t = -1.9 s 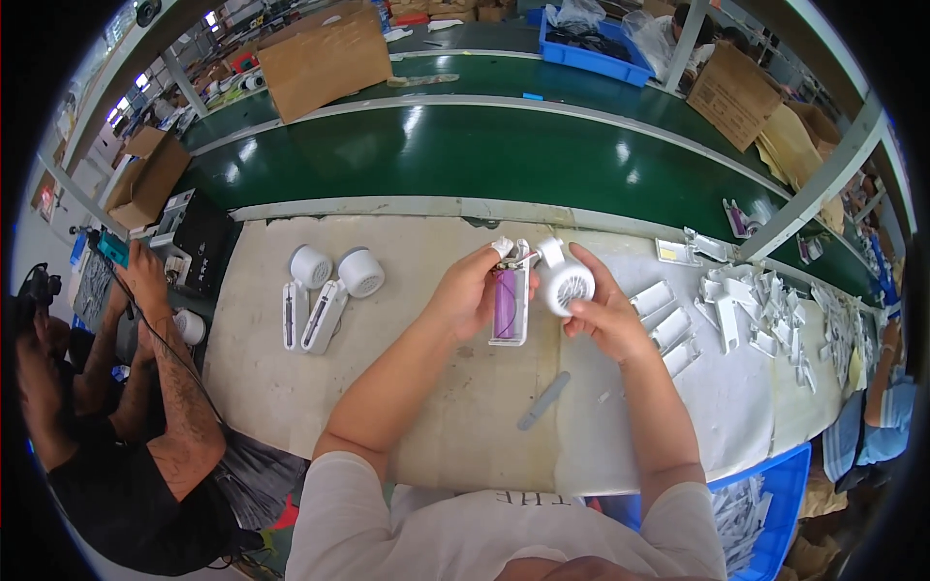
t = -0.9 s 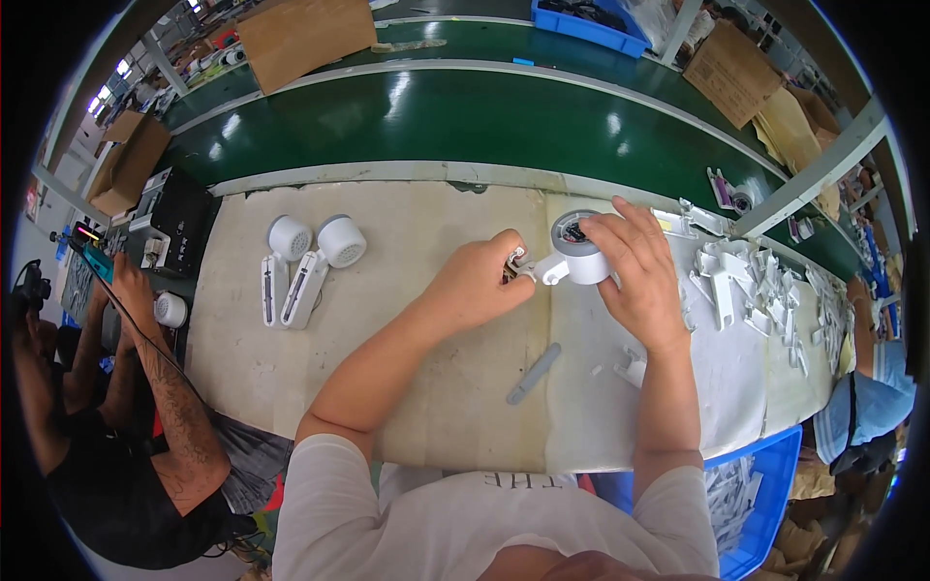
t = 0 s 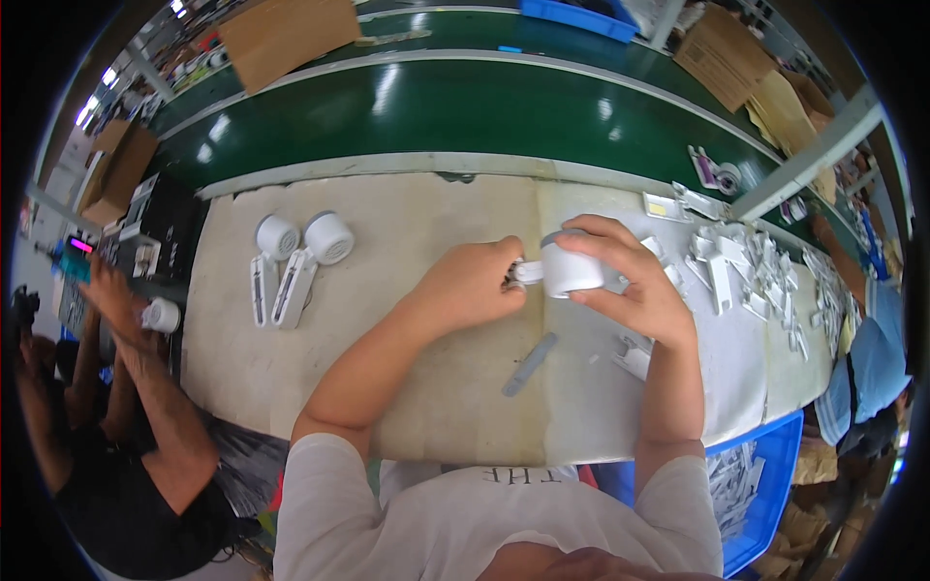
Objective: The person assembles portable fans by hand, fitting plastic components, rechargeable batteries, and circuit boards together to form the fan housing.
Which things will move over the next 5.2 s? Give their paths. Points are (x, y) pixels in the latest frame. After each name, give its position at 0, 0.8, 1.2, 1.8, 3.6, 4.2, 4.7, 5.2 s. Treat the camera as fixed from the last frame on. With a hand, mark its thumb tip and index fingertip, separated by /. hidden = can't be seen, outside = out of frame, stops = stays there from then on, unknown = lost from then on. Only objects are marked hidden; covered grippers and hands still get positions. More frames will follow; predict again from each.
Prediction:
white fan handle with purple battery: (513, 275) (506, 279) (517, 250) (497, 215) (213, 278) (199, 287) stops
round white fan head: (571, 264) (515, 184) (462, 166) (432, 180) (223, 245) (203, 242) stops
white plastic handle cover: (652, 250) (652, 250) (623, 239) (499, 224) hidden hidden hidden hidden
assembled white handheld fan: (310, 263) (310, 263) (310, 263) (310, 263) (205, 245) (183, 259) stops
white fan handle with purple battery: (702, 167) (702, 167) (702, 167) (702, 167) (702, 167) (626, 126) (423, 196) (421, 256)
round white fan head: (727, 177) (727, 177) (727, 177) (727, 177) (727, 177) (656, 122) (308, 127) (408, 197)
left hand: (511, 289)/(508, 266) (504, 232)/(520, 224) (485, 208)/(502, 198) (468, 210)/(475, 187) (212, 273)/(204, 261) (343, 232)/(345, 211) (449, 184)/(501, 184) (454, 203)/(496, 220)
right hand: (580, 295)/(567, 241) (647, 243)/(647, 223) (642, 263)/(628, 232) (511, 244)/(509, 184) (614, 175)/(619, 167) (627, 148)/(635, 151) (500, 250)/(504, 200) (519, 264)/(528, 223)

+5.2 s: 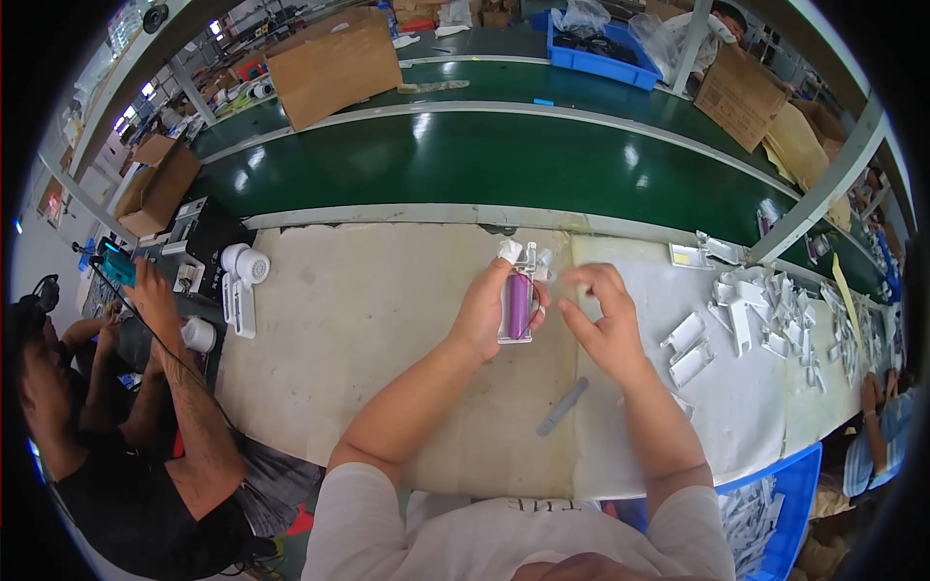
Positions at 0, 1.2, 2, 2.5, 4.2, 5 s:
white fan handle with purple battery: (517, 302) (520, 300) (553, 349) (574, 314) (567, 261) (271, 316)
round white fan head: (541, 266) (586, 293) (595, 279) (557, 216) (480, 207) (298, 263)
white plastic handle cover: (683, 333) (683, 333) (683, 333) (689, 315) (566, 275) hidden
white fan handle with purple battery: (764, 221) (764, 221) (764, 221) (764, 221) (764, 221) (712, 208)
left hand: (505, 253)/(541, 271) (531, 316)/(525, 303) (545, 318)/(556, 315) (538, 260)/(556, 253) (517, 245)/(522, 215) (327, 282)/(316, 242)
right hand: (560, 312)/(570, 274) (604, 313)/(597, 273) (657, 296)/(647, 273) (686, 321)/(681, 302) (560, 289)/(570, 301) (707, 217)/(727, 217)

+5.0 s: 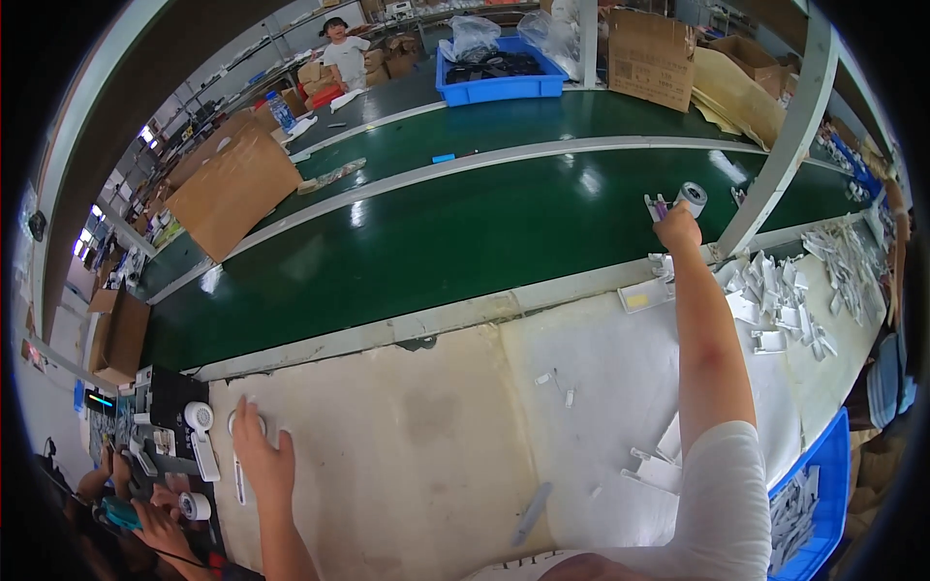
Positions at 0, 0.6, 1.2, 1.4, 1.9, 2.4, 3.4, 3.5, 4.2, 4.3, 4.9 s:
white fan handle with purple battery: (658, 211) (489, 412) outside outside (429, 531) (541, 548) (461, 557) (461, 565) (471, 562) (471, 558) outside
round white fan head: (692, 199) (482, 320) (521, 420) (538, 408) (539, 414) (554, 456) hidden hidden (527, 448) (530, 451) (529, 460)
left hand: (277, 435)/(251, 403) (440, 346)/(492, 337) (452, 403)/(490, 400) (467, 418)/(489, 405) (499, 440)/(499, 425) (503, 465)/(501, 446) (495, 404)/(502, 395) (484, 397)/(503, 393) (493, 438)/(491, 370) (493, 438)/(491, 368) (497, 452)/(496, 387)
right hand: (657, 221)/(679, 211) (530, 358)/(525, 291) (515, 443)/(515, 365) (543, 425)/(537, 359) (565, 404)/(541, 394) (556, 459)/(532, 421) (529, 422)/(519, 390) (512, 437)/(504, 415) (531, 416)/(528, 410) (539, 409)/(538, 404) (540, 417)/(534, 415)

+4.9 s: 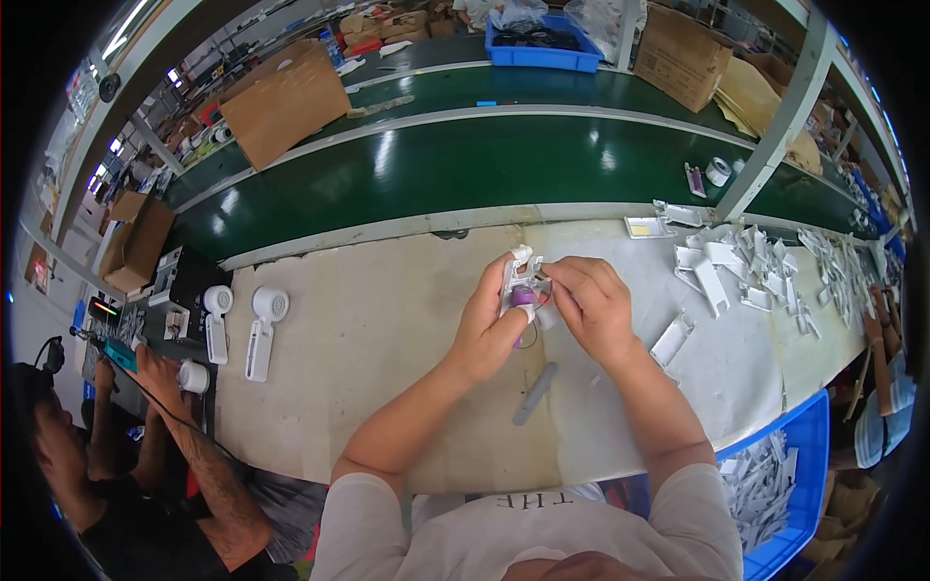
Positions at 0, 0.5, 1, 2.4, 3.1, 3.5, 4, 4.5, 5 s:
white fan handle with purple battery: (522, 296) (527, 295) (533, 300) (536, 294) (526, 314) (498, 298) (508, 310) (526, 317) (521, 351)
round white fan head: (548, 309) (561, 290) hidden hidden (557, 333) (539, 292) (573, 258) (577, 299) (565, 279)
left hand: (518, 311)/(523, 254) (520, 319)/(529, 260) (529, 324)/(533, 257) (533, 319)/(534, 262) (523, 299)/(534, 265) (482, 260)/(509, 248) (525, 293)/(533, 287) (536, 337)/(534, 319) (545, 314)/(553, 316)
right hand: (557, 285)/(555, 272) (557, 307)/(558, 300) (557, 309)/(559, 306) (555, 315)/(550, 302) (544, 309)/(541, 259) (527, 327)/(539, 250) (595, 276)/(575, 240) (586, 328)/(567, 283) (622, 279)/(607, 254)

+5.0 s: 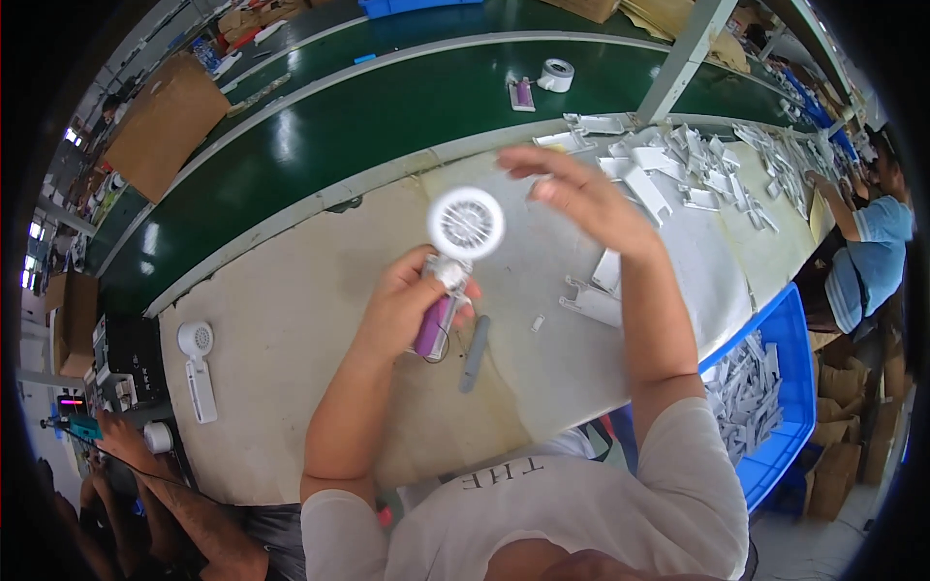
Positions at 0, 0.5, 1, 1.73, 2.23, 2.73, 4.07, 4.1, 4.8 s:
white fan handle with purple battery: (437, 317) (431, 289) (424, 233) (405, 224) (413, 219) (402, 219) (416, 232) (416, 233) (406, 239)
round white fan head: (466, 224) (403, 188) (333, 215) (346, 238) (332, 231) (328, 240) (357, 250) (358, 251) (270, 254)
white plastic handle cover: (606, 270) (606, 270) (547, 195) (438, 278) (441, 242) (438, 271) hidden hidden (408, 262)
left hand: (452, 269)/(464, 268) (407, 234)/(431, 220) (383, 243)/(391, 203) (391, 246)/(378, 205) (385, 242)/(374, 201) (381, 246)/(370, 208) (411, 257)/(393, 226) (413, 256)/(394, 225) (341, 265)/(339, 212)
right hand: (531, 209)/(507, 184) (611, 251)/(640, 210) (525, 203)/(510, 168) (447, 266)/(412, 230) (447, 250)/(428, 176) (432, 273)/(411, 227) (428, 263)/(408, 190) (428, 263)/(409, 190) (436, 258)/(468, 255)

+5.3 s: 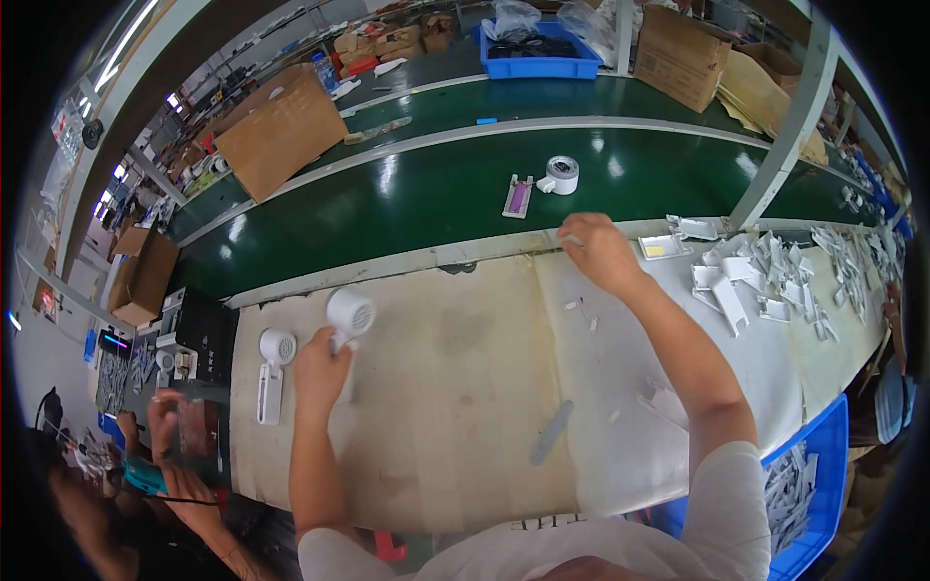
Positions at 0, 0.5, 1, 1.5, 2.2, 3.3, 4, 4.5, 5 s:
white fan handle with purple battery: (336, 346) (293, 398) stops
round white fan head: (350, 311) (299, 347) stops
white fan handle with purple battery: (517, 198) (513, 207) (512, 336) (504, 380) (535, 366) (521, 364) (516, 286) (531, 286) (519, 281)
round white fan head: (561, 176) (554, 175) (545, 331) (581, 318) (581, 350) (499, 273) (420, 258) (446, 263) (441, 277)
white plastic handle cover: hidden hidden hidden (716, 321) (716, 321) (742, 276) (617, 334) (607, 335) (538, 299)
left hand: (343, 351)/(333, 332) (383, 360)/(369, 332) (510, 286)/(522, 292) (520, 336)/(533, 331) (541, 376)/(537, 357) (510, 311)/(530, 304) (472, 279)/(480, 245) (488, 282)/(495, 253) (487, 288)/(486, 257)
right hand: (567, 250)/(563, 238) (542, 193)/(527, 178) (542, 315)/(530, 257) (599, 321)/(583, 299) (602, 374)/(583, 315) (728, 311)/(735, 282) (663, 326)/(640, 315) (611, 355)/(604, 311) (561, 316)/(552, 262)

